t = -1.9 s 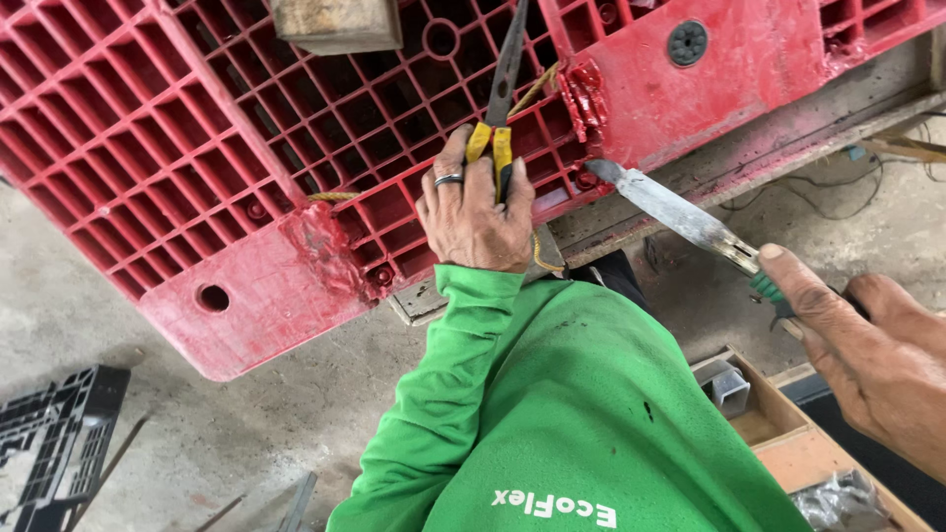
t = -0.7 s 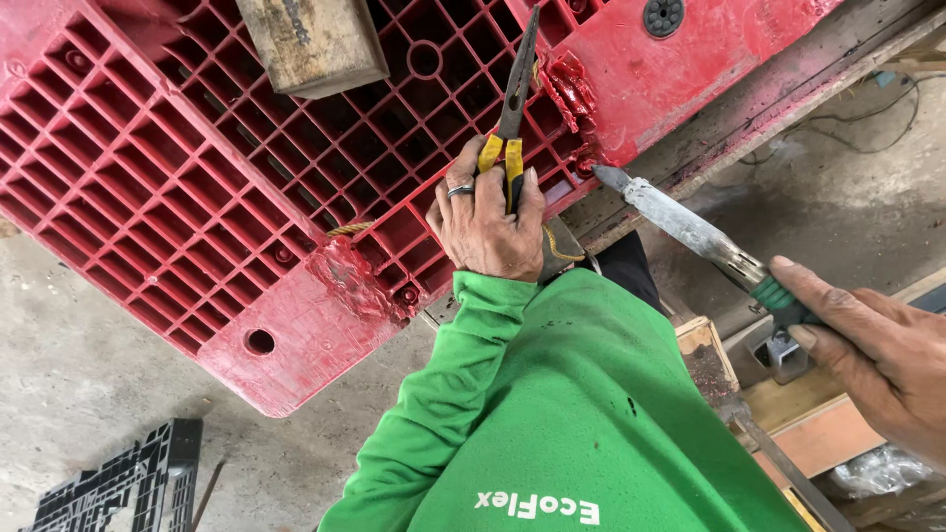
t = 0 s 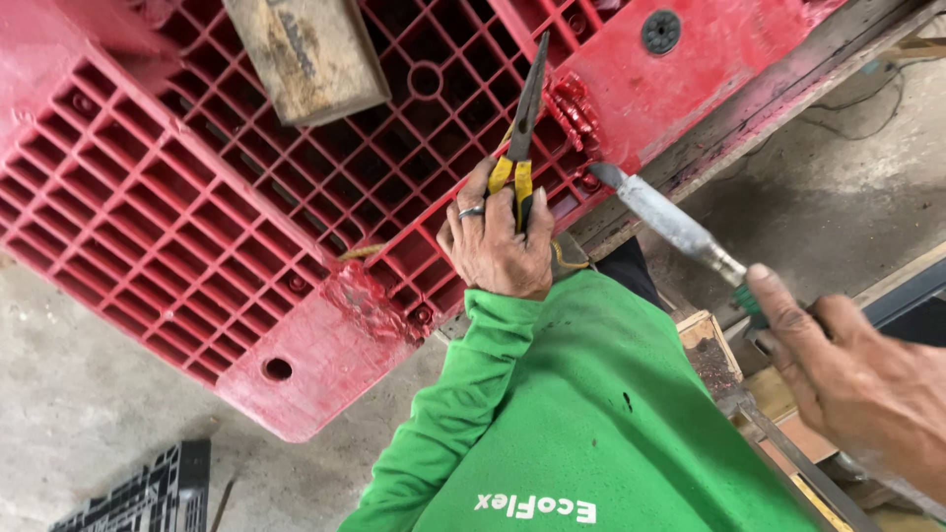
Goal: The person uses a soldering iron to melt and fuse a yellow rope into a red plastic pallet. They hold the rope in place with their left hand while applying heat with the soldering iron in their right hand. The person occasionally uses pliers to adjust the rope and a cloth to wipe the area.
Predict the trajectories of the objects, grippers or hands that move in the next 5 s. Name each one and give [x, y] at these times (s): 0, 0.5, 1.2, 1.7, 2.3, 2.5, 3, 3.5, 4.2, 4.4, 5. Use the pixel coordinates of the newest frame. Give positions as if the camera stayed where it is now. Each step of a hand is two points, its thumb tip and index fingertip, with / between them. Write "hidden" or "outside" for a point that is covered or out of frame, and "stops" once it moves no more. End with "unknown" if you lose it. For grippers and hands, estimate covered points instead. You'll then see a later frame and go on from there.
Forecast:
soldering iron with green handle: [714, 256] [674, 251] [696, 266] [706, 255] [681, 259] [683, 255] [737, 248] [713, 263] [705, 255] [708, 252] [699, 243]
left hand: [543, 199]/[513, 195] [542, 199]/[516, 183] [548, 201]/[521, 189] [548, 201]/[521, 189] [539, 194]/[511, 183] [533, 203]/[507, 193] [550, 189]/[524, 182] [555, 193]/[529, 184] stops
right hand: [769, 357]/[757, 275] [729, 358]/[727, 270] [746, 377]/[748, 291] [776, 363]/[758, 281] [754, 361]/[737, 268] [758, 359]/[735, 264] [790, 350]/[786, 274] [769, 375]/[758, 293] [770, 343]/[756, 278] [772, 341]/[760, 273] [766, 358]/[754, 274]

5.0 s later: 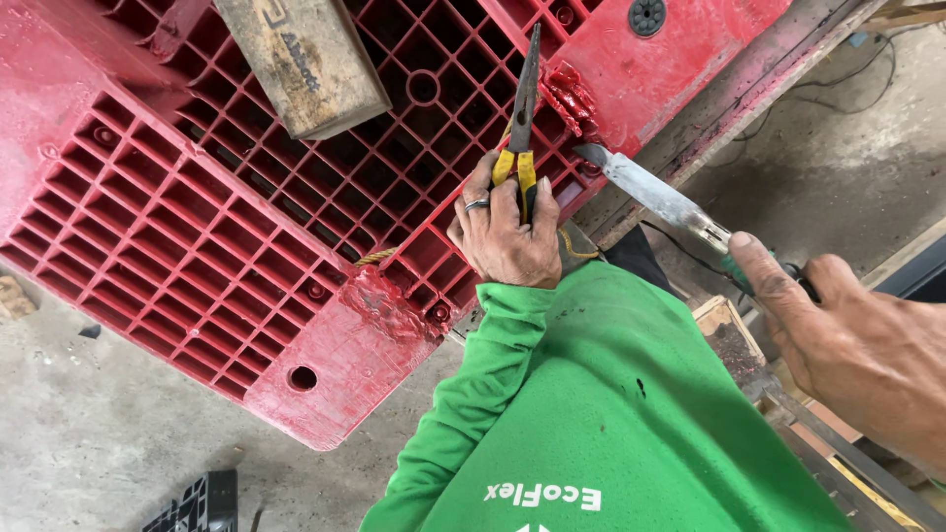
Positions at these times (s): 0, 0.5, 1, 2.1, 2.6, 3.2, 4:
soldering iron with green handle: [698, 223] [708, 179] [737, 153] [753, 146] [728, 148] [743, 142] [729, 151]
yellow-handled long-nose pliers: [520, 136] [514, 131] [500, 124] [504, 121] [506, 116] stops
left hand: [550, 187]/[523, 180] [547, 185]/[518, 177] [533, 168]/[504, 166] [536, 165]/[508, 163] [537, 166]/[507, 157] stops
right hand: [777, 333]/[756, 249] [825, 299]/[773, 205] [877, 206]/[804, 146] [889, 196]/[824, 137] [896, 177]/[779, 167] [868, 192]/[804, 144] [843, 189]/[787, 137]

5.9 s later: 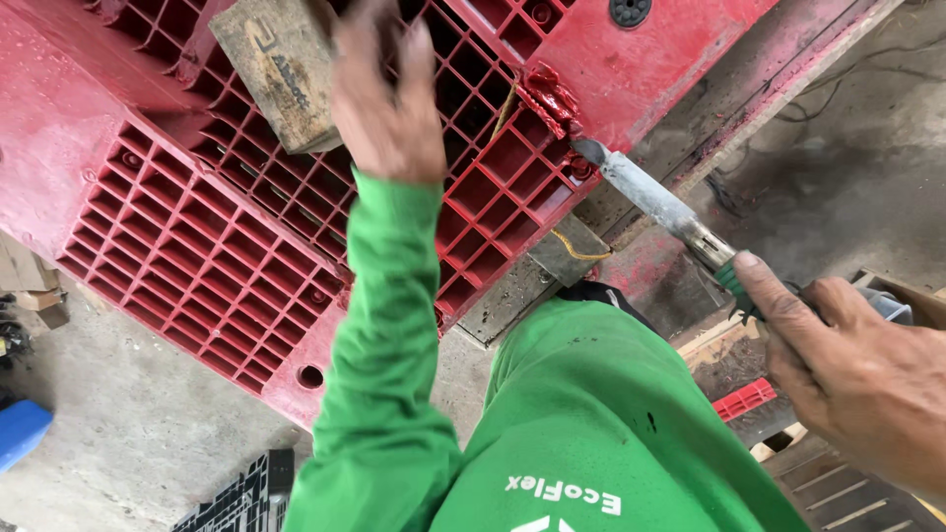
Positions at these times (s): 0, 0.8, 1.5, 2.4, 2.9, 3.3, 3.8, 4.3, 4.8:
soldering iron with green handle: [693, 233] [677, 216] [666, 204] [644, 208] [635, 200] [654, 194] [679, 165] [688, 179] [690, 171]
right hand: [768, 350]/[755, 268] [739, 328]/[736, 238] [732, 305]/[720, 222] [727, 323]/[711, 236] [710, 323]/[695, 239] [721, 311]/[713, 227] [764, 264]/[740, 189] [780, 276]/[750, 201] [783, 256]/[756, 189]

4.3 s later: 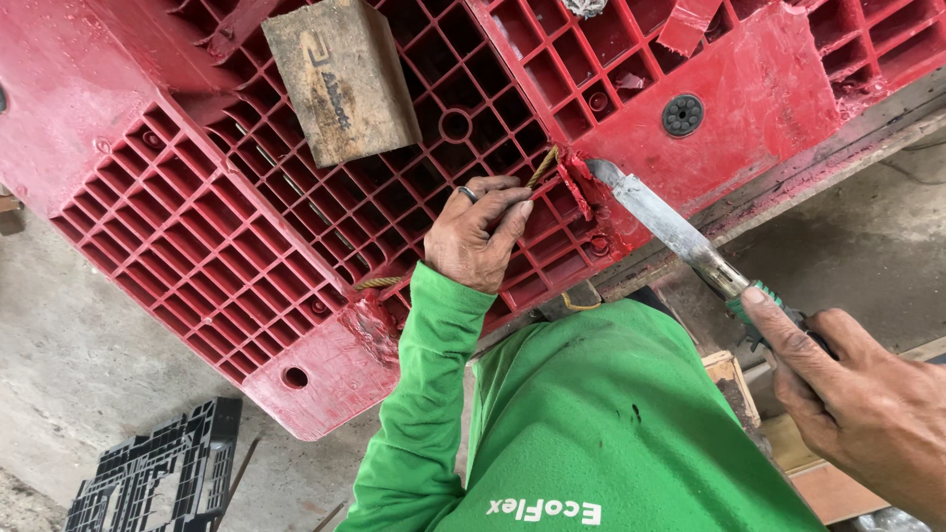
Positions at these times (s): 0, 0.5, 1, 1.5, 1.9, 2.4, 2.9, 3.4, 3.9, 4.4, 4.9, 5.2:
soldering iron with green handle: [707, 260] [710, 255] [700, 262] [685, 261] [673, 266] [681, 269] [676, 254] [695, 208] [696, 197] [690, 199] [709, 226] [708, 229]
right hand: [773, 370]/[760, 296] [781, 353]/[768, 286] [778, 353]/[760, 286] [759, 387]/[746, 301] [733, 396]/[730, 304] [746, 397]/[739, 307] [749, 380]/[737, 287] [809, 326]/[756, 229] [810, 317]/[754, 218] [803, 315]/[752, 218] [803, 339]/[766, 250] [802, 340]/[770, 253]

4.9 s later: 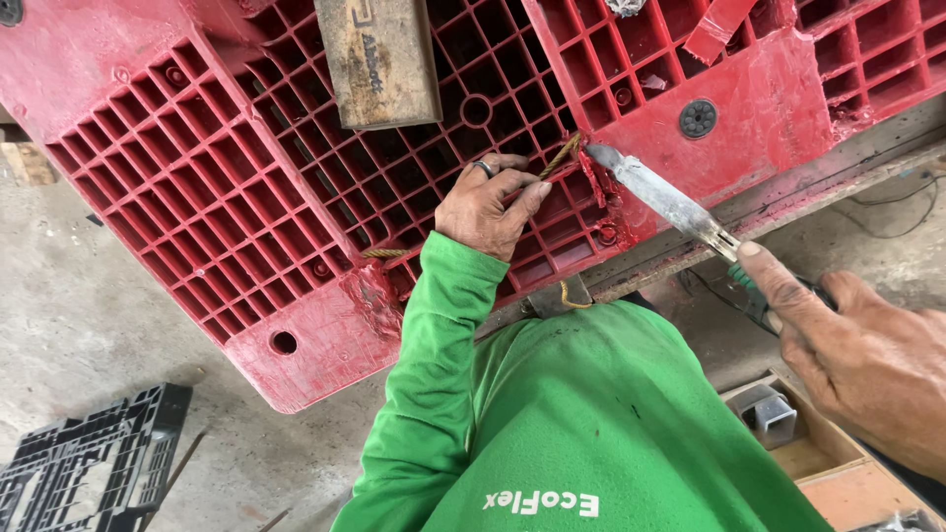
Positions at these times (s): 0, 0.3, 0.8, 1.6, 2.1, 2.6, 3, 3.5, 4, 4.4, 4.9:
soldering iron with green handle: [705, 229] [704, 232] [713, 258] [694, 261] [703, 273] [690, 278] [692, 289] [680, 283] [681, 277] stops
right hand: [783, 338]/[756, 255] [782, 340]/[758, 259] [788, 348]/[771, 281] [773, 371]/[751, 288] [765, 395]/[759, 314] [747, 393]/[739, 307] [740, 407]/[745, 324] [736, 407]/[733, 324] [730, 395]/[729, 314] [724, 388]/[731, 310] [718, 395]/[726, 316]

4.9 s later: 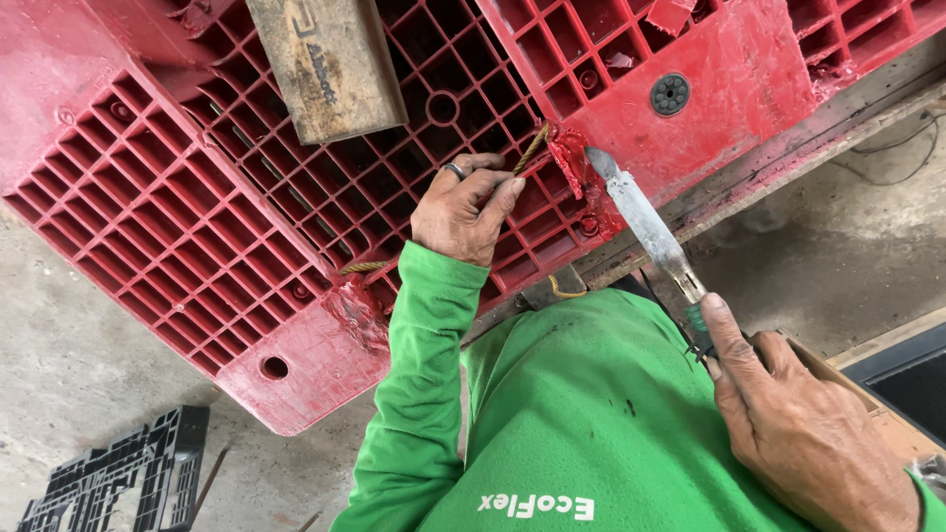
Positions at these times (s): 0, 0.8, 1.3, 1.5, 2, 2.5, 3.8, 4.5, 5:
soldering iron with green handle: [674, 262] [663, 255] [672, 272] [674, 276] [643, 281] [629, 283] [627, 278] [634, 278] [698, 240]
yellow rope: [531, 151] [531, 155] [528, 152] [528, 151] [552, 152] stops
left hand: [516, 184]/[508, 176] [518, 187]/[510, 178] [517, 185]/[508, 179] [517, 184]/[509, 177] [483, 173]/[494, 143] [484, 178]/[499, 150] [488, 180]/[504, 156] [491, 179]/[506, 157] [506, 165]/[508, 149]
right hand: [719, 384]/[722, 303] [715, 371]/[715, 282] [727, 384]/[726, 300] [726, 389]/[729, 305] [669, 396]/[678, 319] [644, 397]/[657, 329] [634, 378]/[655, 318] [640, 384]/[667, 316] [757, 346]/[751, 263]

